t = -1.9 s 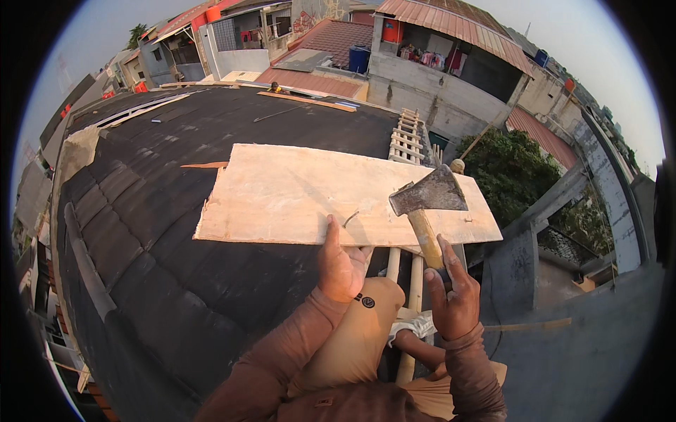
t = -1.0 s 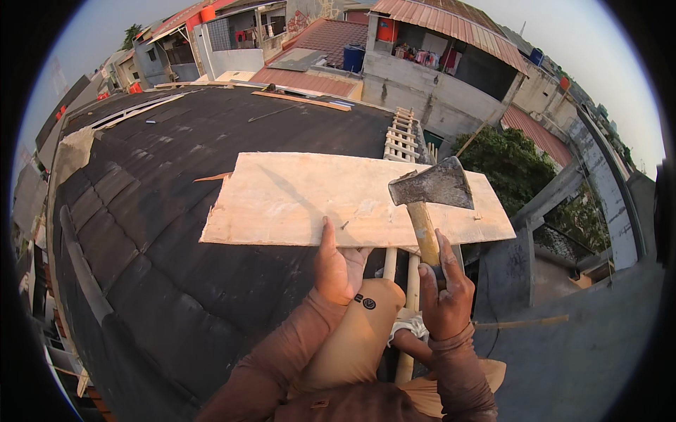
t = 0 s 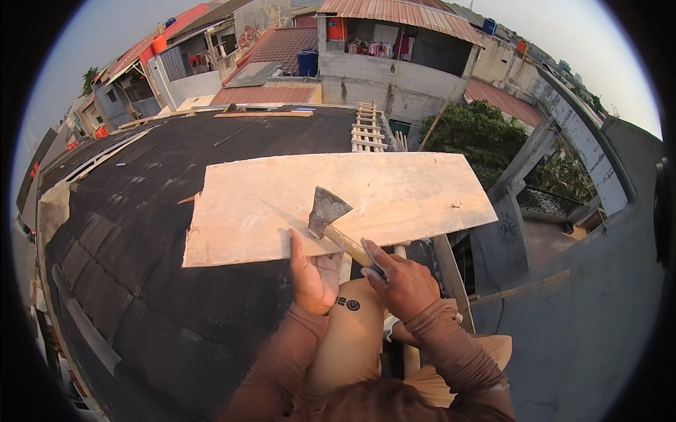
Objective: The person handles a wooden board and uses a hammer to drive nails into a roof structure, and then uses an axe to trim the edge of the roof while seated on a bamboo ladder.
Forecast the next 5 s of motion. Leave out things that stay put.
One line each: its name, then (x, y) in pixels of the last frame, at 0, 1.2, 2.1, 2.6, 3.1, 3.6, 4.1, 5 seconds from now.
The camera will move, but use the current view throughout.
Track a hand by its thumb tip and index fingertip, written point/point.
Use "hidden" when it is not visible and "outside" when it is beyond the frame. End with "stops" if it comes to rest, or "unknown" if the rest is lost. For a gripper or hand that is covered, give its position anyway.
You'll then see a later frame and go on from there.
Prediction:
plywood board, pale on one side and orange on the other: (336, 203) (355, 201) (518, 205) (538, 231) (481, 222) (378, 198) (377, 204) (539, 234)
hand axe with wooden handle: (346, 242) (482, 261) (484, 264) (484, 278) (502, 279) (465, 286) (442, 262) (504, 279)
long metal nail: hidden hidden hidden hidden (405, 262) (384, 232) (376, 234) hidden
left hand: (291, 229)/(312, 214) (366, 279)/(368, 270) (415, 253)/(419, 230) (445, 264)/(442, 228) (361, 267)/(381, 238) (361, 249)/(374, 225) (349, 247)/(365, 228) (377, 265)/(393, 247)
right hand: (367, 274)/(370, 241) (511, 214)/(492, 203) (529, 246)/(505, 226) (536, 259)/(514, 241) (556, 244)/(532, 227) (463, 303)/(474, 286) (430, 293)/(440, 275) (529, 265)/(495, 246)

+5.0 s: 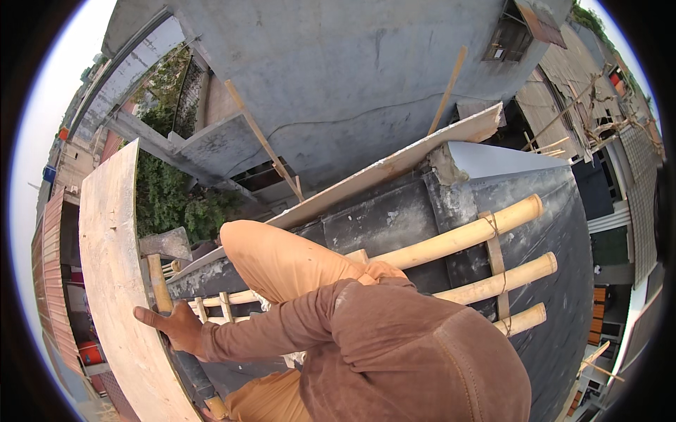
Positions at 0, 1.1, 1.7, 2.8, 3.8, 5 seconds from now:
plywood board, pale on one side and orange on the other: (118, 290) (106, 269) hidden outside outside outside
hand axe with wooden handle: (167, 306) (133, 248) (104, 336) (204, 404) outside (70, 204)
left hand: outside outside (215, 339)/(181, 335) outside outside outside
right hand: (137, 312)/(150, 323) (113, 258)/(125, 262) (132, 359)/(115, 339) (191, 391)/(188, 394) outside (78, 224)/(86, 214)

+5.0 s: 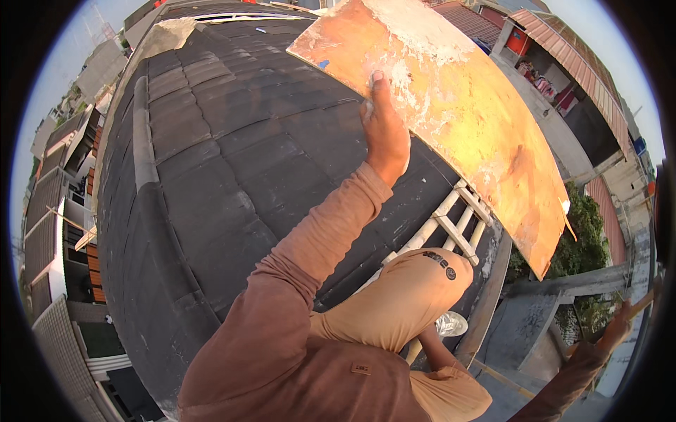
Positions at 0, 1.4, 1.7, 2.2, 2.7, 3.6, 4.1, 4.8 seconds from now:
plywood board, pale on one side and orange on the other: (465, 116) (293, 231) (369, 332) stops
hand axe with wooden handle: (637, 306) (561, 311) (555, 342) (539, 365) (533, 364) hidden hidden hidden
long metal nail: hidden (530, 301) (525, 321) (526, 342) (515, 340) hidden hidden hidden
left hand: (375, 84)/(383, 75) (256, 265)/(263, 271) (442, 217)/(439, 216) (526, 342)/(523, 334) (511, 337)/(507, 332) (512, 355)/(508, 336) (512, 352)/(510, 342) (496, 346)/(502, 342)
right hand: (629, 296)/(623, 300) (552, 299)/(542, 308) (545, 327)/(534, 328) (535, 347)/(523, 344) (526, 348)/(520, 346) (521, 336)/(536, 331) (519, 353)/(536, 350) (502, 360)/(508, 352)

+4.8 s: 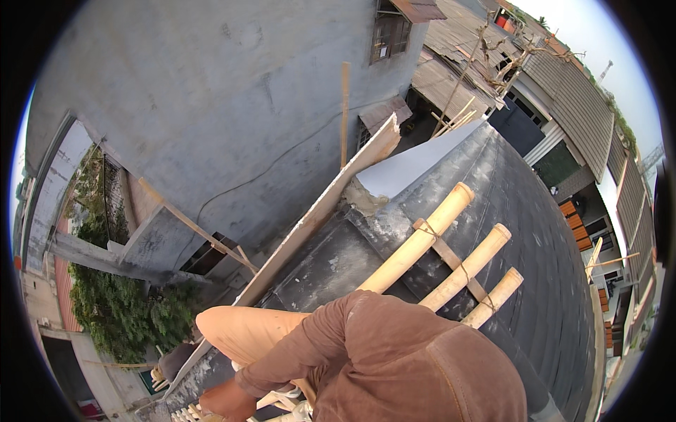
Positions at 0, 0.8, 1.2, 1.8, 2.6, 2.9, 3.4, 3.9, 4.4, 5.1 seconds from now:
hand axe with wooden handle: hidden (205, 387) (201, 386) (192, 390) (183, 401) (189, 410) (205, 413) (189, 399) (194, 406) (206, 412)
long metal nail: hidden (220, 420) outside outside outside outside outside outside outside outside
right hand: outside/(214, 419) (217, 411)/(227, 407) (222, 412)/(225, 406) (206, 412)/(220, 408) outside/(208, 415) outside outside (206, 418)/(201, 410) outside/(210, 421) outside

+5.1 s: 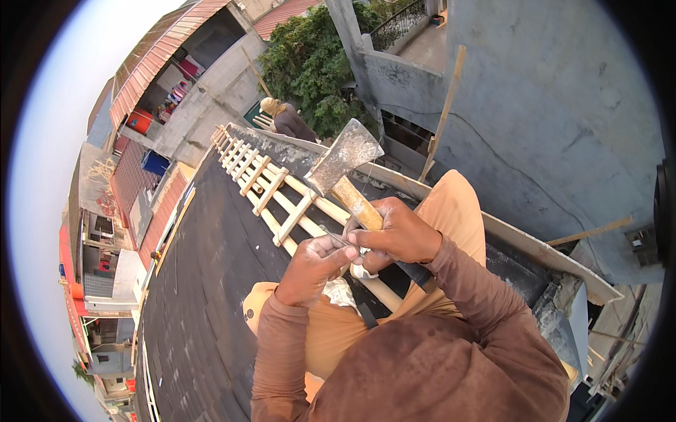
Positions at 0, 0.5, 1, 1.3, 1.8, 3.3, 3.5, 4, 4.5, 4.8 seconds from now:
hand axe with wooden handle: (364, 209) (370, 209) (373, 215) (375, 210) (372, 208) (381, 208) (371, 206) (395, 198) (406, 201) (398, 188)
long metal nail: (340, 241) (342, 242) (316, 236) (316, 235) (304, 233) (352, 230) (353, 242) (360, 228) (368, 236) (362, 229)
left hand: (354, 248)/(355, 247) (357, 247)/(359, 249) (340, 234)/(341, 236) (342, 232)/(342, 232) (327, 227)/(327, 229) (356, 239)/(354, 244) (366, 247)/(367, 248) (352, 229)/(365, 240) (349, 245)/(362, 258) (349, 241)/(358, 255)
right hand: (351, 236)/(352, 236) (361, 241)/(363, 239) (361, 239)/(357, 237) (363, 237)/(362, 229) (357, 234)/(354, 230) (357, 227)/(357, 221) (356, 228)/(357, 225) (373, 220)/(370, 217) (386, 206)/(383, 209) (375, 207)/(376, 211)

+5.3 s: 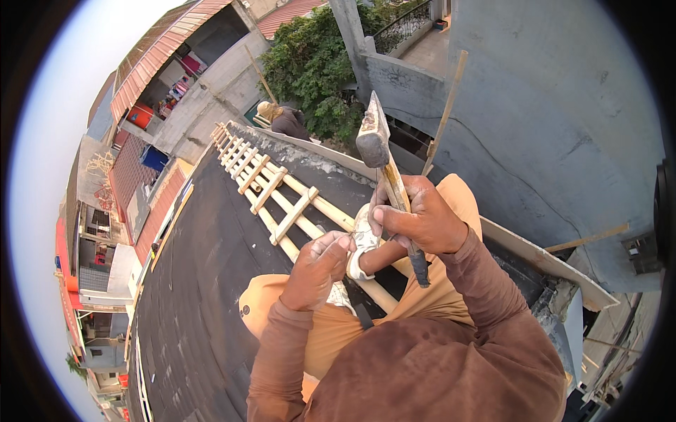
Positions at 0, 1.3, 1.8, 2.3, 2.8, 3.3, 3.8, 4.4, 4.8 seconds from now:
hand axe with wooden handle: (395, 188) (364, 208) (506, 210) (487, 284) (479, 299) (502, 304) (497, 305) hidden hidden
long metal nail: (361, 226) (263, 219) (292, 217) (315, 175) (312, 149) (344, 150) (334, 155) (361, 146) (362, 169)
left hand: (349, 240)/(355, 254) (261, 230)/(273, 221) (288, 226)/(296, 223) (303, 178)/(311, 174) (310, 145)/(313, 143) (344, 137)/(347, 146) (332, 141)/(335, 149) (364, 138)/(365, 146) (368, 159)/(366, 166)
right hand: (374, 210)/(375, 212) (347, 230)/(346, 225) (492, 227)/(495, 220) (482, 294)/(489, 291) (471, 314)/(481, 309) (483, 329)/(494, 328) (479, 331)/(490, 331) (481, 346)/(487, 346) (482, 348)/(489, 344)

